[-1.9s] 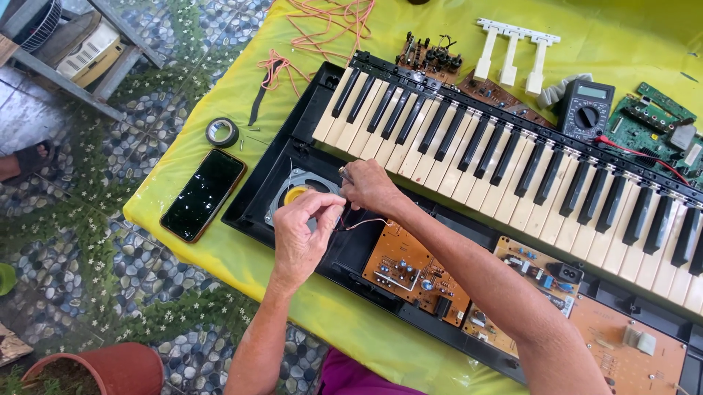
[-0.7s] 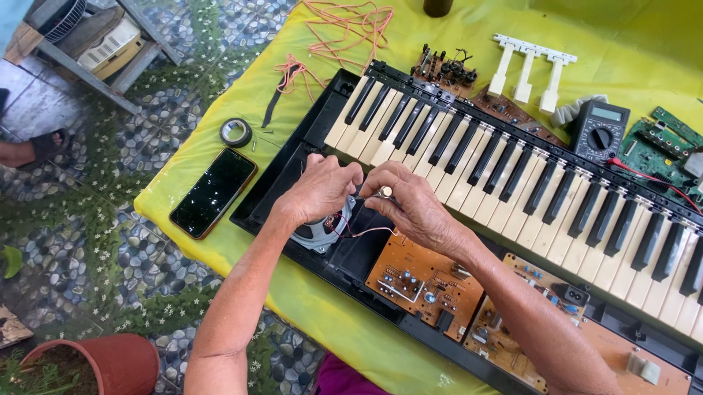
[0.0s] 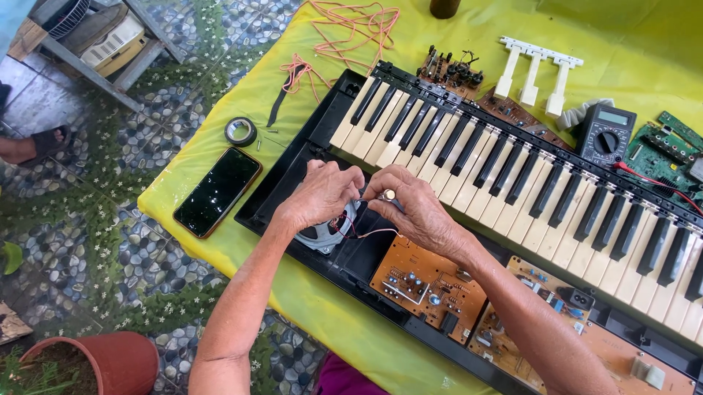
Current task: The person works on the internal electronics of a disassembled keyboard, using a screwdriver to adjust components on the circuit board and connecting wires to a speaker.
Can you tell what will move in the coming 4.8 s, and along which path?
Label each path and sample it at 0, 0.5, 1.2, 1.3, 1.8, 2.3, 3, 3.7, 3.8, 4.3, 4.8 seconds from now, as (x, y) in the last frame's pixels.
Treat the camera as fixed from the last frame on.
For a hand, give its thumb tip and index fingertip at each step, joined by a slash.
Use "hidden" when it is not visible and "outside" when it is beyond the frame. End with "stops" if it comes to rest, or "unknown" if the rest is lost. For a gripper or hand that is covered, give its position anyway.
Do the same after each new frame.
small metal screwdriver with brass cap: (383, 195) (377, 190) hidden hidden hidden hidden (363, 178) (359, 187) (358, 189) (355, 196) (388, 189)
left hand: (350, 194)/(355, 191) (350, 197)/(353, 192) (350, 196)/(347, 200) (349, 198)/(348, 198) (349, 200)/(351, 198) (359, 200)/(349, 204) (360, 204)/(352, 208) (358, 199)/(352, 203) (355, 201)/(347, 203) (321, 192)/(333, 157) (369, 305)/(375, 294)
right hand: (368, 203)/(368, 198) (362, 197)/(365, 186) (347, 192)/(357, 187) (349, 194)/(359, 191) (348, 186)/(357, 178) (357, 189)/(354, 188) (353, 181)/(367, 176) (340, 189)/(345, 182) (336, 188)/(340, 181) (340, 200)/(344, 194) (412, 172)/(400, 174)

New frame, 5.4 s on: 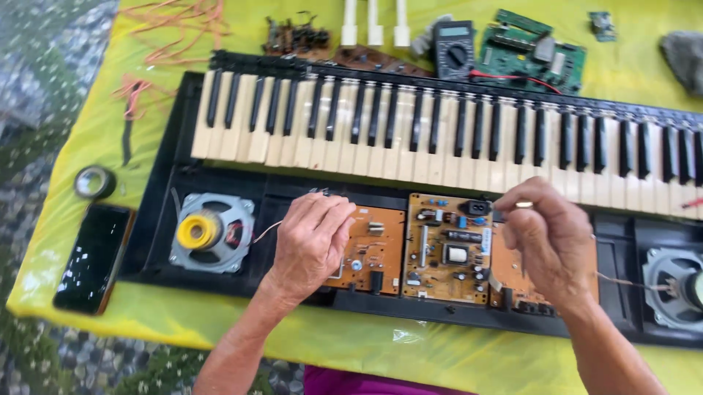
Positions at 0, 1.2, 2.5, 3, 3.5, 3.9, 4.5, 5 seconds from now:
small metal screwdriver with brass cap: (518, 205) (489, 220) (482, 227) (474, 229) (471, 227) (467, 228) (418, 187) (369, 182)
left hand: (348, 215)/(353, 207) (350, 185)/(357, 181) (350, 225)/(344, 200) (329, 285)/(310, 264) (319, 273)/(322, 276) (318, 274)/(324, 273) (351, 279)/(330, 246) (349, 267)/(333, 245)
right hand: (515, 205)/(500, 209) (473, 212)/(476, 203) (465, 211)/(471, 212) (458, 215)/(464, 215) (455, 215)/(459, 215) (455, 216)/(459, 216) (410, 195)/(407, 183) (359, 184)/(358, 184)

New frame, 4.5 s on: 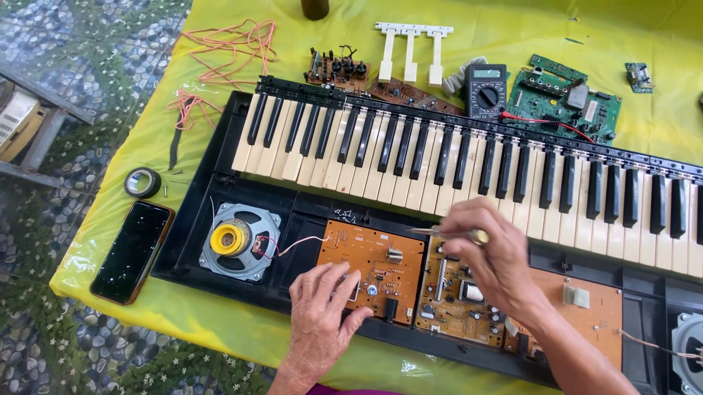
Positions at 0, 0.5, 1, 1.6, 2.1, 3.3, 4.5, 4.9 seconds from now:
small metal screwdriver with brass cap: (456, 234) (406, 218) (405, 218) (393, 226) (384, 228) (334, 245) (352, 198) (399, 190)
left hand: (373, 312)/(357, 273) (373, 297)/(360, 272) (369, 291)/(361, 273) (368, 289)/(363, 273) (367, 289)/(363, 273) (351, 286)/(311, 252) (347, 287)/(317, 256) (341, 287)/(312, 255)
right hand: (447, 241)/(445, 228) (397, 219)/(395, 218) (394, 220)/(392, 219) (380, 230)/(382, 230) (371, 233)/(376, 232) (319, 255)/(318, 248) (347, 207)/(352, 201) (345, 204)/(344, 204)

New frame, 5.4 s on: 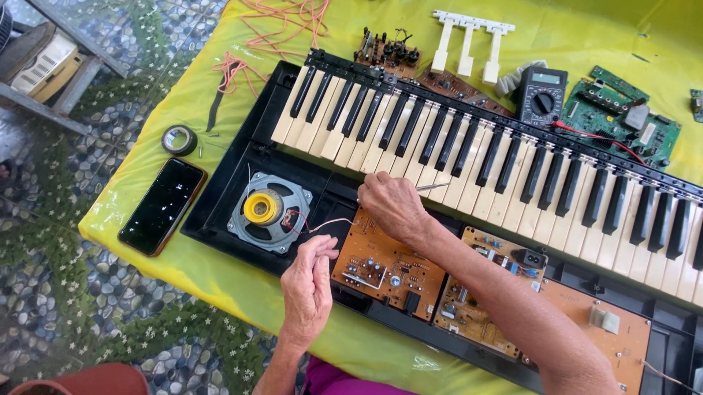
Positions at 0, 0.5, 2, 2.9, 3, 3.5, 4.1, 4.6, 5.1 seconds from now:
small metal screwdriver with brass cap: (426, 188) (429, 189) (296, 300) (307, 276) (310, 275) (315, 281) (319, 289) (327, 278) (321, 274)
left hand: (323, 255)/(328, 239) (322, 258)/(332, 247) (294, 282)/(299, 288) (305, 276)/(306, 277) (307, 276)/(308, 277) (311, 278)/(312, 280) (315, 277)/(316, 283) (320, 276)/(316, 284) (320, 284)/(317, 282)
right hand: (375, 196)/(376, 194) (368, 193)/(377, 196) (280, 295)/(289, 295) (291, 293)/(300, 284) (293, 291)/(300, 283) (298, 296)/(302, 287) (300, 302)/(306, 294) (309, 295)/(312, 280) (307, 285)/(315, 275)

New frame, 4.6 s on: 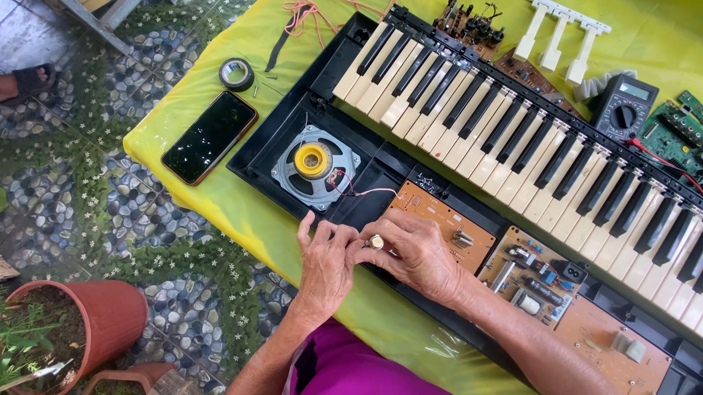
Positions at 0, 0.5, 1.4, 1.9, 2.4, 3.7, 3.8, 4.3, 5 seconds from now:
small metal screwdriver with brass cap: (375, 241) (368, 236) (381, 238) (382, 241) (388, 238) (419, 219) (445, 196) (468, 175) (447, 194)
right hand: (354, 254)/(360, 240) (352, 244)/(362, 236) (360, 241)/(369, 237) (364, 240)/(371, 236) (367, 238)/(376, 233) (395, 220)/(402, 212) (428, 193)/(434, 187) (455, 167)/(460, 171) (430, 190)/(436, 189)

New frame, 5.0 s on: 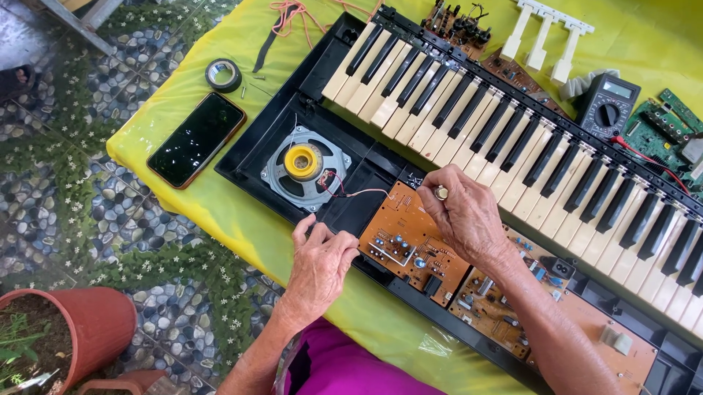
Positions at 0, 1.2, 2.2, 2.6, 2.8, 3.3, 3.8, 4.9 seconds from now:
small metal screwdriver with brass cap: (438, 193) (429, 216) (524, 264) (555, 235) (523, 231) (534, 250) (532, 254) (529, 248)
left hand: (360, 248)/(352, 252) (365, 252)/(361, 259) (395, 247)/(391, 249) (396, 249)/(393, 242) (397, 247)/(395, 243) (392, 247)/(388, 246) (384, 247)/(385, 248) (371, 234)/(365, 233)
right hand: (422, 189)/(428, 188) (417, 204)/(425, 205) (515, 254)/(519, 257) (461, 225)/(476, 225) (435, 235)/(459, 227) (449, 237)/(462, 235) (456, 237)/(461, 240) (431, 244)/(439, 231)

